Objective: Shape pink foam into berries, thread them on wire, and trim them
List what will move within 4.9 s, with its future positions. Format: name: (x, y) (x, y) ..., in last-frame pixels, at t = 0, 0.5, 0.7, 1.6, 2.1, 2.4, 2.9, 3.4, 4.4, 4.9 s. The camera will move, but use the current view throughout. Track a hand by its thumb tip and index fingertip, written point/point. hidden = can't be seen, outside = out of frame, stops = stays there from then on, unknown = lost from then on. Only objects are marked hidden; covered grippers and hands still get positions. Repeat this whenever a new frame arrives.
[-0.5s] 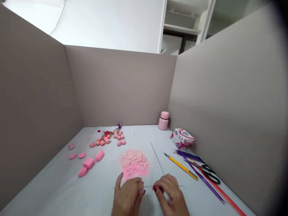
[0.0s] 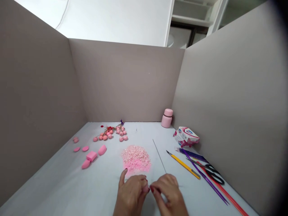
round pink foam berry with a hole: (145, 188) (143, 183) (145, 184) (144, 184) (144, 185) (148, 189) (143, 186) (146, 189) (148, 190) (142, 183)
thin bent wire: (151, 186) (153, 182) (154, 183) (153, 184) (156, 181) (156, 183) (156, 183) (156, 187) (154, 188) (158, 179)
left hand: (142, 185)/(147, 188) (143, 186)/(146, 179) (145, 185)/(148, 179) (142, 185)/(147, 180) (142, 184)/(147, 181) (149, 190)/(150, 183) (140, 185)/(145, 183) (147, 187)/(147, 183) (144, 185)/(149, 182) (142, 184)/(145, 179)
right hand: (158, 184)/(156, 189) (160, 182)/(157, 185) (158, 184)/(156, 188) (161, 183)/(159, 188) (162, 183)/(159, 186) (159, 185)/(156, 191) (162, 184)/(159, 189) (161, 186)/(158, 191) (160, 186)/(157, 191) (167, 181)/(165, 184)

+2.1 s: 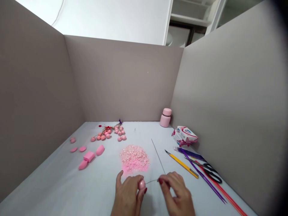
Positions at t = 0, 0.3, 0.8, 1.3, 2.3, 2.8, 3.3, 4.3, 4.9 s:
round pink foam berry with a hole: (142, 185) (146, 189) (141, 186) (144, 189) (146, 190) (140, 183) (131, 176) (130, 173) (124, 167)
thin bent wire: (155, 181) (155, 183) (154, 183) (155, 187) (152, 188) (156, 179) (156, 173) (157, 167) (152, 171)
left hand: (140, 184)/(145, 181) (147, 190)/(149, 183) (138, 185)/(143, 183) (145, 187)/(146, 183) (142, 185)/(147, 182) (140, 184)/(143, 179) (133, 179)/(134, 173) (134, 173)/(131, 168) (122, 168)/(125, 165)
right hand: (160, 182)/(158, 186) (157, 185)/(154, 191) (160, 184)/(158, 188) (160, 186)/(156, 191) (158, 186)/(156, 191) (166, 181)/(164, 184) (178, 180)/(175, 180) (179, 177)/(176, 177) (175, 181)/(172, 181)

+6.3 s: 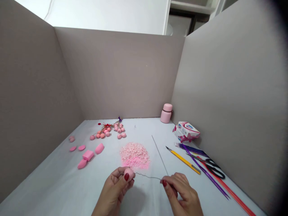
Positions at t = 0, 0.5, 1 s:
round pink foam berry with a hole: (129, 173) (128, 172) (122, 169)
thin bent wire: (154, 178) (144, 189) (160, 162)
left hand: (130, 170)/(129, 175) (128, 168)/(131, 169) (126, 166)/(123, 164)

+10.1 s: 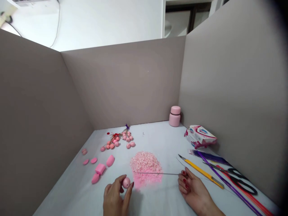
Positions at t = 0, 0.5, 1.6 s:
straight stiff wire: (159, 173) (158, 180) (152, 180)
left hand: (133, 185)/(130, 179) (128, 183)/(126, 179) (119, 177)/(127, 175)
right hand: (181, 168)/(186, 175) (181, 166)/(183, 174) (183, 168)/(183, 180)

